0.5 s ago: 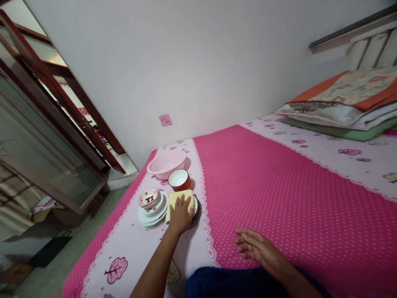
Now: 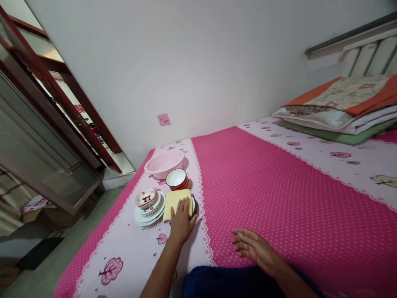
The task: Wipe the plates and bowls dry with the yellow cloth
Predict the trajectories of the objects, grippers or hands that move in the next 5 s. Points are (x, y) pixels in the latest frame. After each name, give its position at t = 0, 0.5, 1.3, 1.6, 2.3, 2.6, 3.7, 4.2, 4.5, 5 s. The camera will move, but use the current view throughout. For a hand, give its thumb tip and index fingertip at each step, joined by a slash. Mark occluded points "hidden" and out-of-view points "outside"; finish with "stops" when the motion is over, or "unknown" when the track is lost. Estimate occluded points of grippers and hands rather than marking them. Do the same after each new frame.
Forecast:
left hand: (194, 214)/(189, 199) (185, 242)/(187, 242) (183, 237)/(187, 243) (183, 239)/(187, 245) (187, 242)/(191, 248) (207, 222)/(210, 238) (204, 193)/(212, 209) (204, 194)/(212, 209) unknown
right hand: (236, 233)/(233, 232) (233, 235)/(232, 235) (232, 245)/(235, 252) (251, 236)/(255, 245) (279, 227)/(275, 220) (266, 214)/(261, 215) (245, 183)/(246, 200) (244, 185)/(245, 201) (242, 188)/(246, 201) (229, 200)/(235, 206)

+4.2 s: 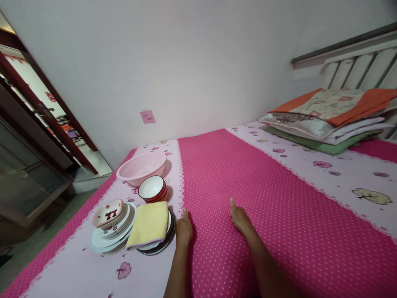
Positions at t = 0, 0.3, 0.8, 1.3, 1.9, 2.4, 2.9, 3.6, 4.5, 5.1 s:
yellow cloth: (150, 223) (150, 223) (150, 223) (154, 223) (155, 223) (166, 222) (183, 213) (208, 224) (210, 227) (210, 227)
right hand: (229, 197)/(230, 215) (227, 201)/(231, 216) (212, 215)/(218, 222) (211, 218)/(219, 224) (210, 218)/(219, 224) (210, 218)/(219, 225) (206, 211)/(203, 217) (212, 209)/(210, 214) (219, 201)/(221, 206) (211, 211)/(211, 212)

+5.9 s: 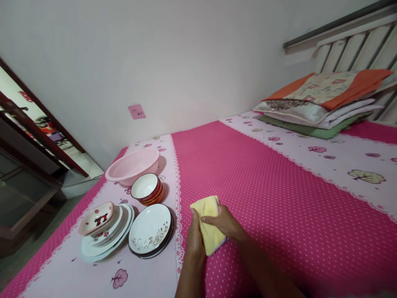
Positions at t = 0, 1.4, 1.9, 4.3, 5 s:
yellow cloth: (209, 223) (210, 223) (206, 223) (203, 218) (204, 218)
left hand: (193, 207)/(211, 203) (196, 207)/(206, 204) (197, 209)/(205, 208) stops
right hand: (200, 218)/(200, 210) (215, 210)/(215, 218) (207, 217)/(206, 215) (198, 222)/(196, 204) (197, 236)/(192, 217)

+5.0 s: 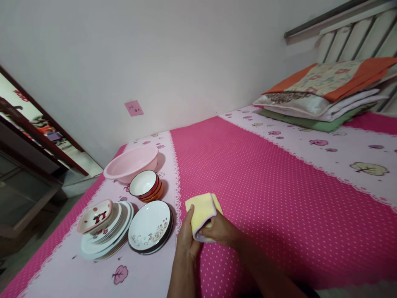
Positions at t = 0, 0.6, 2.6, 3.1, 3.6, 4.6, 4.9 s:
yellow cloth: (203, 214) (210, 216) (211, 215) (211, 216) (211, 217) (213, 221) (212, 223)
left hand: (195, 205)/(203, 203) (213, 219)/(209, 205) (218, 235)/(222, 217) (220, 237)/(224, 221) (211, 217)/(213, 209) (213, 212)/(207, 207) (209, 208)/(207, 205)
right hand: (197, 233)/(191, 214) (223, 195)/(219, 206) unknown

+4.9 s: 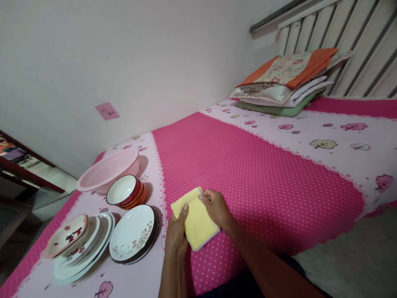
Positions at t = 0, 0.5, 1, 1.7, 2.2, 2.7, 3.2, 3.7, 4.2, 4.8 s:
yellow cloth: (196, 219) (193, 216) (188, 213) (189, 209) (187, 204) (190, 203) (183, 197) (193, 206) (192, 206) (197, 218)
left hand: (191, 204)/(191, 202) (195, 208)/(191, 201) (186, 207)/(182, 199) (184, 205)/(180, 197) (190, 207)/(186, 203) (196, 208)/(191, 199) (183, 202)/(186, 199) (185, 209)/(185, 198) (186, 213)/(185, 203) (185, 214)/(183, 207)
right hand: (197, 196)/(199, 201) (199, 196)/(203, 202) (194, 199)/(201, 201) (194, 203)/(194, 198) (198, 191)/(191, 202) (193, 203)/(193, 199) (186, 219)/(179, 203) (196, 208)/(192, 200) (197, 212)/(194, 202) (198, 210)/(192, 205)

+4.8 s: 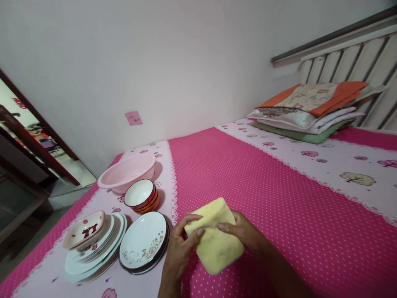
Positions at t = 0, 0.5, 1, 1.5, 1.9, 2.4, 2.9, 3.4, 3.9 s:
yellow cloth: (215, 235) (216, 237) (214, 221) (217, 214) (215, 216) (211, 217) (211, 214) (233, 197) (211, 199)
white floral plate with dark rim: (143, 240) (143, 240) (143, 240) (143, 240) (141, 243) (134, 251) (172, 211) (190, 216) (193, 222)
left hand: (204, 228)/(201, 220) (202, 221)/(202, 229) (187, 214)/(187, 209) (118, 247)/(112, 256) (126, 251)/(122, 264) (110, 258)/(111, 270) (164, 218)/(162, 212) (176, 214)/(179, 210) (170, 218)/(181, 209)
right hand: (218, 227)/(209, 220) (219, 225)/(211, 222) (215, 214)/(212, 209) (218, 208)/(216, 207) (215, 210)/(215, 208) (211, 211)/(212, 208) (212, 210)/(211, 207) (231, 196)/(235, 193) (213, 206)/(212, 197)

